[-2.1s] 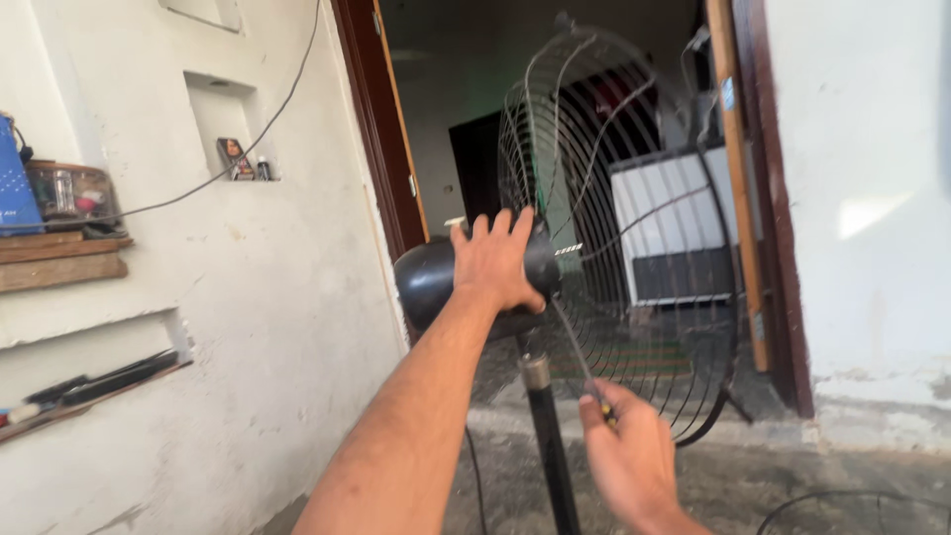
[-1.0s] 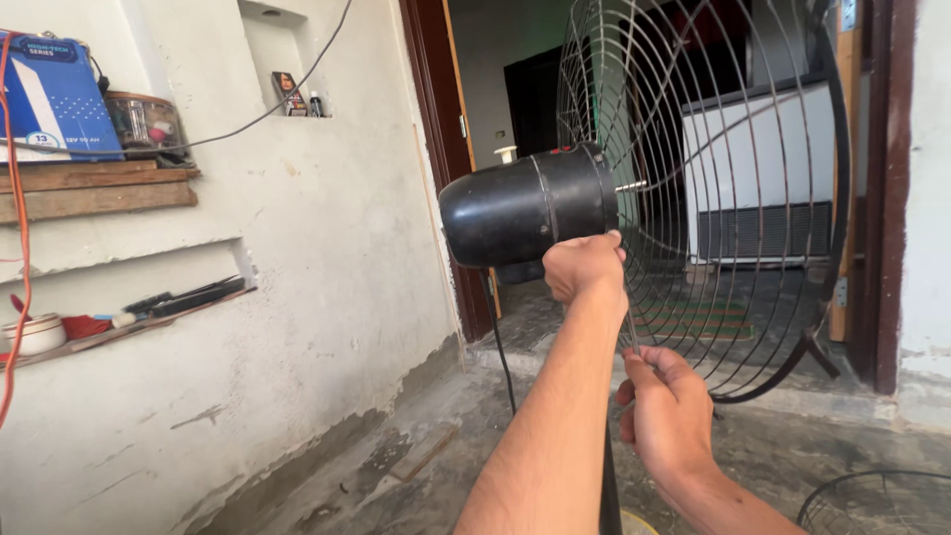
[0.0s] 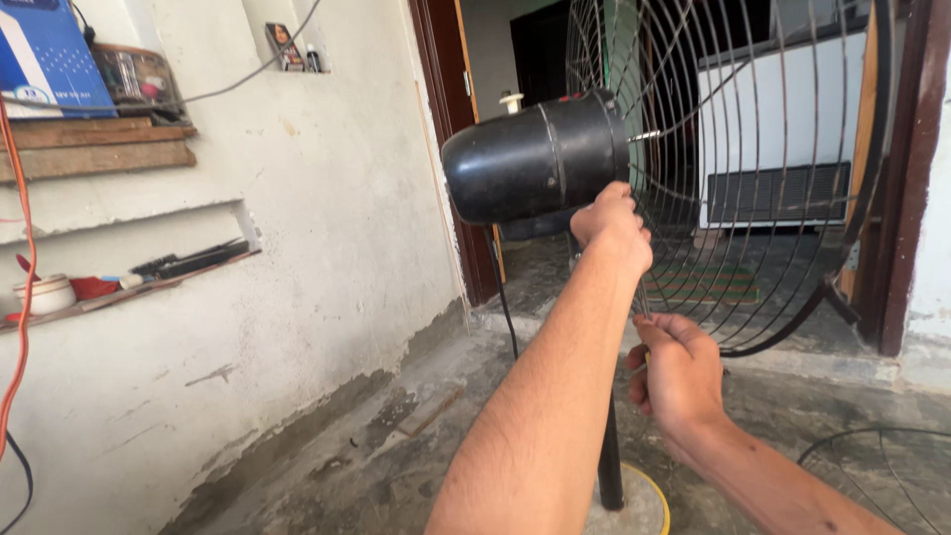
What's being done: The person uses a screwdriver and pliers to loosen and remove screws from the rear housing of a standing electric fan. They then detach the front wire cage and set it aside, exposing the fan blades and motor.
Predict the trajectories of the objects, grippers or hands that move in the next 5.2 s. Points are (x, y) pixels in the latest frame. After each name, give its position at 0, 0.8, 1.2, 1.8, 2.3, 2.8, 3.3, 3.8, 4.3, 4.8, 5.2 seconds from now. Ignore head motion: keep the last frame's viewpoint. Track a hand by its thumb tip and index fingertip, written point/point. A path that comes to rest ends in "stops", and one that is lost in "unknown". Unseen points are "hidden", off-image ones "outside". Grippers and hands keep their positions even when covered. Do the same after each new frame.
yellow and black screwdriver: (646, 308) (615, 382) outside outside outside hidden hidden hidden hidden hidden hidden
red-handled pliers: hidden hidden outside outside outside outside (574, 319) (597, 271) (623, 227) (650, 205) (668, 172)
black pedestal fan: (580, 160) outside outside outside outside outside outside (586, 125) (590, 131) (595, 130) (593, 117)
left hand: (626, 185)/(626, 201) (594, 285)/(595, 291) outside outside outside (513, 530)/(481, 493) (560, 243)/(546, 213) (608, 160)/(569, 60) (633, 166)/(572, 62) (635, 161)/(575, 50) (575, 182)/(577, 42)
right hand: (641, 325)/(631, 328) (612, 363)/(602, 362) outside outside outside outside (588, 290)/(580, 315) (613, 263)/(600, 281) (638, 227)/(617, 245) (654, 212)/(636, 230) (670, 188)/(653, 203)

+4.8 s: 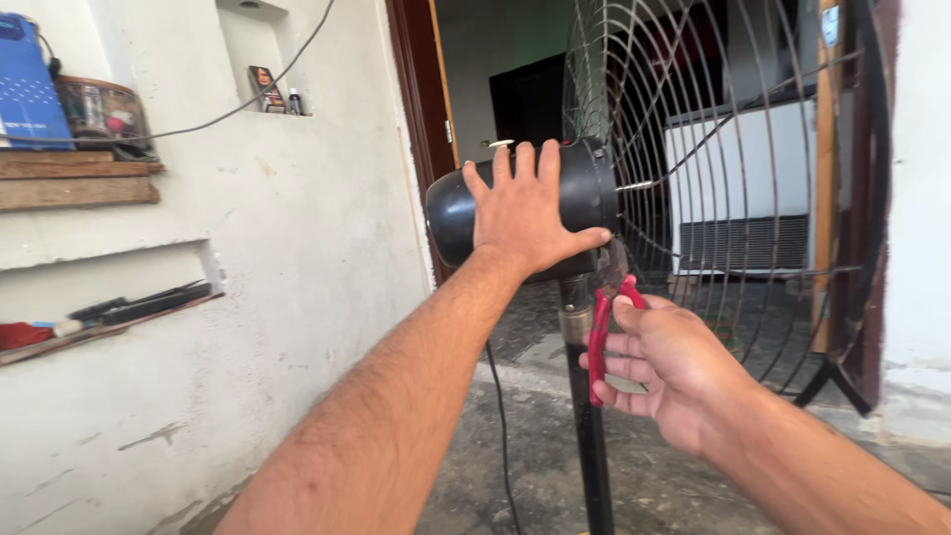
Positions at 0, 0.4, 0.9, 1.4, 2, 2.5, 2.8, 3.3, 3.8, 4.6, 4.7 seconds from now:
red-handled pliers: (614, 312) (630, 275) (648, 270) (645, 279) (644, 292) (644, 282) (640, 309) (632, 355) (656, 376) outside outside
black pedestal fan: (565, 208) (563, 195) (563, 205) (564, 204) (565, 202) (565, 197) (568, 194) (565, 188) (584, 481) stops
left hand: (602, 241)/(545, 138) (546, 258)/(548, 129) (544, 261)/(543, 141) (546, 261)/(545, 143) (549, 262)/(547, 144) (547, 263)/(547, 144) (551, 262)/(549, 143) (550, 258)/(546, 139) (552, 353)/(554, 291) outside outside
right hand: (620, 297)/(604, 313) (634, 272)/(620, 284) (640, 280)/(642, 279) (636, 289)/(633, 291) (631, 286)/(633, 286) (630, 309)/(632, 299) (620, 311)/(618, 314) (624, 337)/(614, 343) (630, 341)/(612, 348) outside outside

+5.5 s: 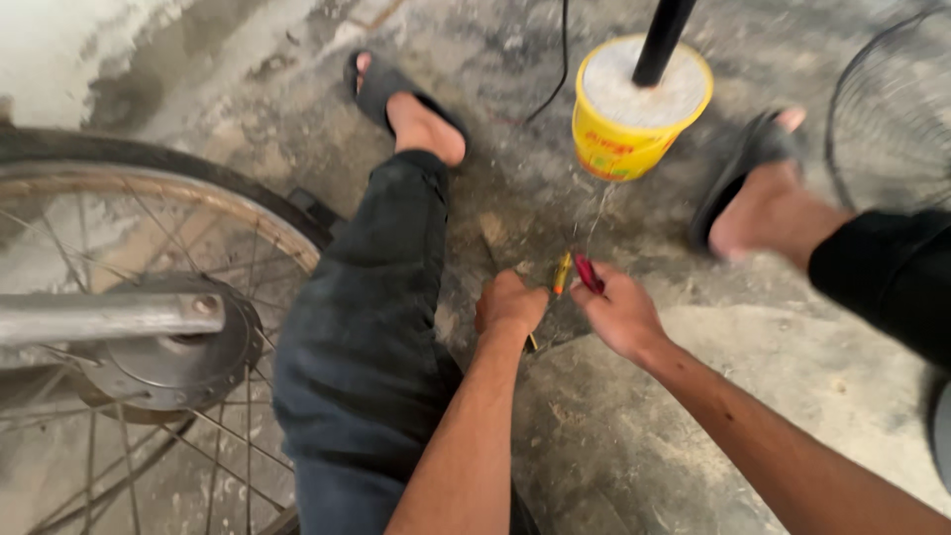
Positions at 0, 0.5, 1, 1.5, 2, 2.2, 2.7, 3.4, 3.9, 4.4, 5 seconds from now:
yellow and black screwdriver: (502, 285) (507, 307) (565, 221) outside outside outside outside outside outside outside outside
red-handled pliers: (588, 275) (555, 288) (584, 293) hidden hidden hidden hidden hidden hidden hidden hidden
left hand: (545, 294)/(524, 290) (526, 327)/(500, 319) (572, 240)/(576, 225) outside unknown
right hand: (573, 284)/(577, 280) (555, 309)/(567, 278) (565, 225)/(555, 241) outside outside outside unknown

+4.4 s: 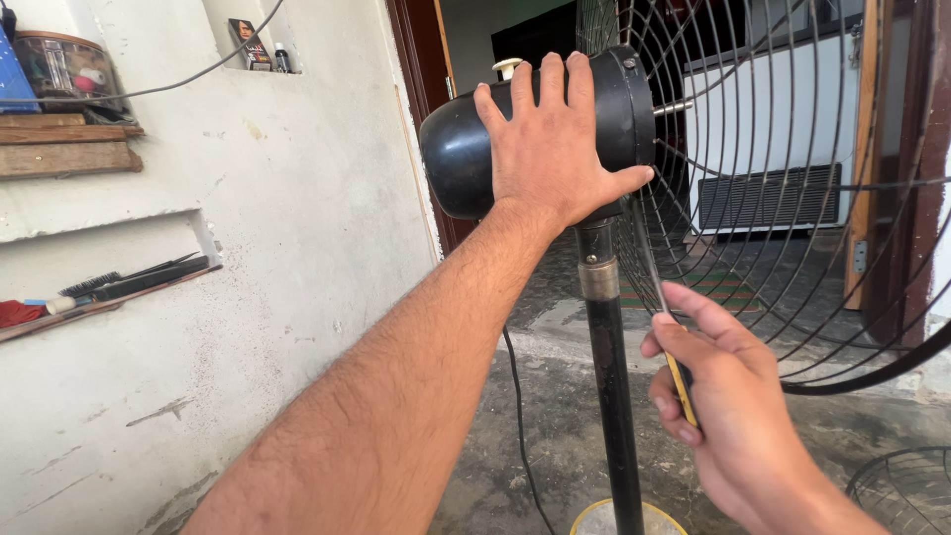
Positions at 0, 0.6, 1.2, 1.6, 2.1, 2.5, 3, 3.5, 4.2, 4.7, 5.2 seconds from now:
yellow and black screwdriver: (663, 309) (653, 310) (680, 297) (679, 300) (674, 301) (680, 305) (680, 311) (685, 318) (685, 310) (683, 313) (672, 317)
black pedestal fan: (584, 137) (586, 149) (580, 175) (582, 179) stops
left hand: (642, 178)/(572, 56) (645, 175)/(572, 47) (646, 165)/(571, 37) (648, 174)/(569, 35) (644, 179)/(570, 42) stops
right hand: (663, 323)/(666, 294) (668, 320)/(658, 302) (688, 317)/(682, 309) (673, 315)/(680, 300) (678, 320)/(676, 316) (684, 319)/(684, 317) (688, 347)/(683, 323) (671, 340)/(685, 314) (681, 327)/(695, 315) (685, 340)/(695, 322) (672, 335)/(680, 326)

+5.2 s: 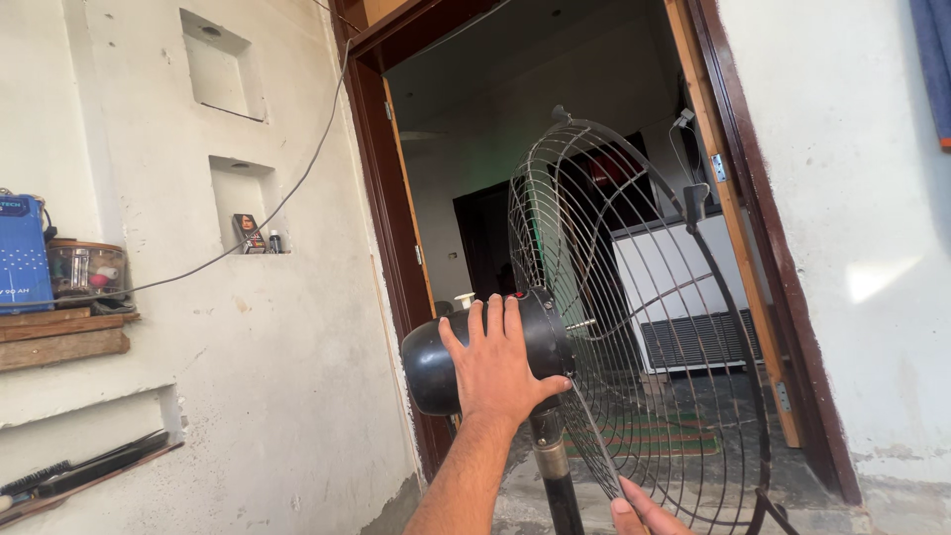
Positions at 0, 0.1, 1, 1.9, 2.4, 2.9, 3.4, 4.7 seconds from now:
yellow and black screwdriver: (615, 476) (615, 475) (611, 472) (626, 470) (630, 475) (634, 477) outside outside
left hand: (567, 386)/(504, 298) (567, 386)/(504, 298) (538, 395)/(516, 294) (541, 392)/(517, 292) (545, 395)/(519, 292) (546, 394)/(520, 289) (557, 378)/(552, 385) (563, 365)/(565, 382)
right hand: (617, 494)/(624, 483) (616, 494)/(622, 477) (614, 492)/(607, 478) (628, 485)/(633, 464) (632, 508)/(642, 478) (636, 495)/(644, 480) outside outside

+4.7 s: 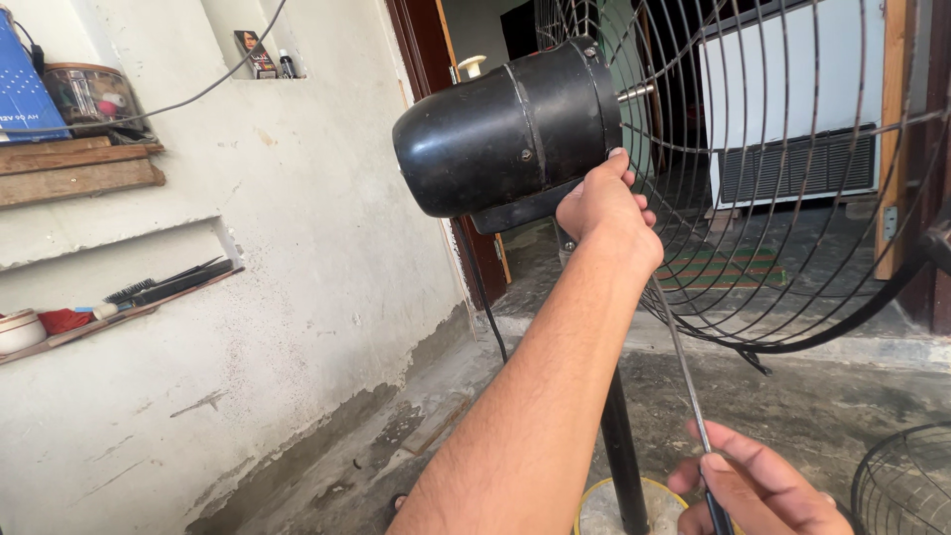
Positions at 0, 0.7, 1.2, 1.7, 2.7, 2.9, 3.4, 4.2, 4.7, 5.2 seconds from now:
yellow and black screwdriver: (704, 443) (681, 386) (674, 292) (664, 282) (673, 268) (675, 274) (683, 272) (692, 282) (697, 297) (694, 321)
black pedestal fan: (557, 134) (573, 117) (582, 118) (589, 118) (577, 126) (571, 132) (570, 131) (574, 130) (573, 142) (575, 146)
left hand: (622, 150)/(624, 171) (615, 127)/(594, 82) (621, 165)/(593, 8) (626, 165)/(596, 8) (623, 174)/(589, 15) (616, 183)/(589, 16) (611, 176)/(596, 18) (617, 180)/(594, 16) (632, 177)/(598, 29) (635, 170)/(589, 46)
right hand: (714, 467)/(708, 435) (674, 422)/(682, 380) (684, 300)/(670, 291) (669, 292)/(664, 286) (689, 286)/(668, 279) (689, 290)/(672, 279) (685, 307)/(699, 280) (697, 302)/(687, 275) (699, 308)/(689, 286) (700, 334)/(687, 311)

